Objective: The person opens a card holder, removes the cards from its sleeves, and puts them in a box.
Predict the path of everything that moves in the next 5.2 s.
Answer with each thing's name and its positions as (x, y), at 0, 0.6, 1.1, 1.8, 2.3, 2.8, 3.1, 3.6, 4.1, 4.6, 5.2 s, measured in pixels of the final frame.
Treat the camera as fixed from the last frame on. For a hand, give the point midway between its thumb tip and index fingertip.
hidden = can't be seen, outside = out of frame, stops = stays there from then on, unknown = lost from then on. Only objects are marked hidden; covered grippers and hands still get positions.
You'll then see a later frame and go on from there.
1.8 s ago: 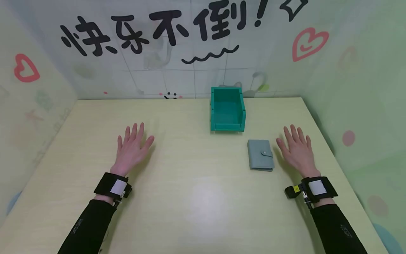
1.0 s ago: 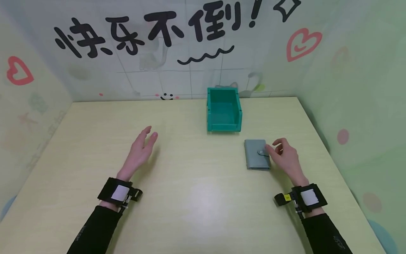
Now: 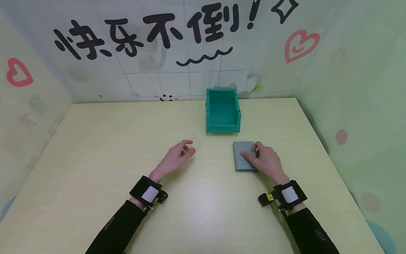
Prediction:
gray-blue card holder: (245, 156) (226, 160) (214, 162) (206, 164) (207, 164) (208, 164) (208, 164) (208, 164) (209, 164) (209, 164) (204, 165)
left hand: (192, 145) (203, 151) (202, 153) (199, 156) (200, 156) (200, 156) (200, 155) (204, 153) (213, 154) (211, 148) (188, 147)
right hand: (244, 153) (226, 156) (215, 158) (208, 162) (210, 162) (213, 160) (221, 153) (218, 158) (216, 158) stops

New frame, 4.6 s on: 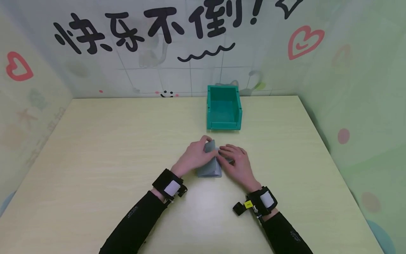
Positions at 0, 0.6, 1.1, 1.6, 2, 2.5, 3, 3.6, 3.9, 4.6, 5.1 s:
gray-blue card holder: (209, 162) (204, 162) (200, 162) (199, 163) (199, 163) (201, 162) (203, 163) stops
left hand: (211, 145) (189, 143) (179, 152) (181, 157) (188, 155) (199, 153) (202, 152) (202, 153) (201, 153) (201, 154) (196, 153)

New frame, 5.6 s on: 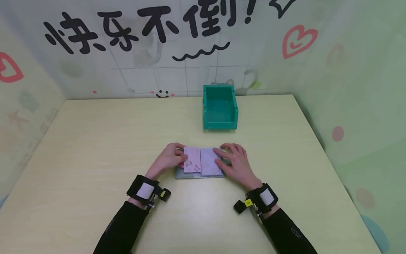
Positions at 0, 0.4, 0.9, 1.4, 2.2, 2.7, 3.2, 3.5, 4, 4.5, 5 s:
green plastic box: (220, 108) (220, 108) (220, 108) (220, 108) (218, 108) (214, 109) (206, 110) stops
pink patterned card: (192, 159) (200, 156) (216, 137) (217, 112) (212, 116) (208, 117) (199, 118) stops
left hand: (185, 152) (191, 149) (200, 154) (201, 157) (202, 157) (196, 156) (194, 156) (195, 155) (196, 155) (202, 157) (200, 153)
right hand: (212, 154) (207, 156) (217, 139) (218, 107) (211, 118) (207, 120) (199, 119) (198, 119) (205, 134) (210, 152) (212, 150)

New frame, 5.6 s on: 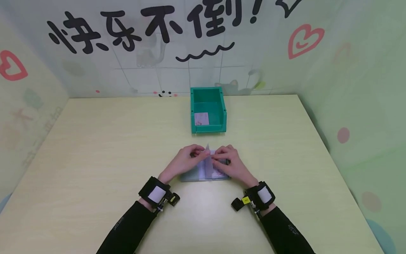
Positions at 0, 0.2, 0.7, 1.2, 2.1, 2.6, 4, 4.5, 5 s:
pink patterned card: hidden (214, 164) (214, 164) (214, 164) (214, 164) (214, 164) (202, 163) (196, 141) (202, 112)
left hand: (204, 151) (205, 152) (192, 154) (189, 152) (203, 156) (203, 155) (194, 155) (191, 132) (200, 103)

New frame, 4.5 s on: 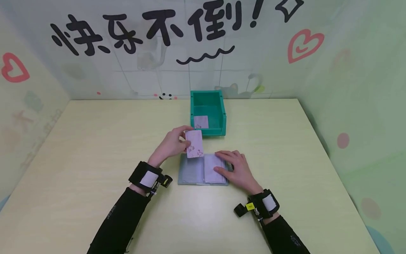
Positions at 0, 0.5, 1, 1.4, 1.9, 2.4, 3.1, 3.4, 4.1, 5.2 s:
pink patterned card: (195, 144) (202, 115) (203, 119) (203, 123) stops
left hand: (190, 135) (199, 106) (200, 114) (200, 119) (202, 124) (200, 162) (204, 161) (200, 157) (189, 161) (200, 163)

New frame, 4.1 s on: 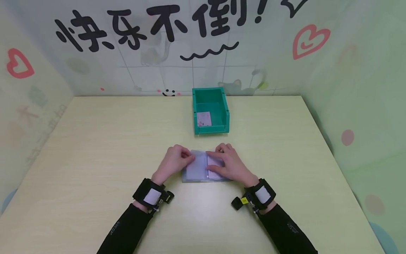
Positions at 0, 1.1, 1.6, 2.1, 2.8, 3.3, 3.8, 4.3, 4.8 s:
pink patterned card: (216, 166) (215, 166) (215, 166) (215, 165) (213, 166) (207, 165) (197, 161) (203, 127) (205, 111)
left hand: (192, 157) (204, 158) (204, 158) (204, 158) (204, 158) (199, 153) (192, 152) (200, 122) (203, 104)
right hand: (205, 160) (213, 158) stops

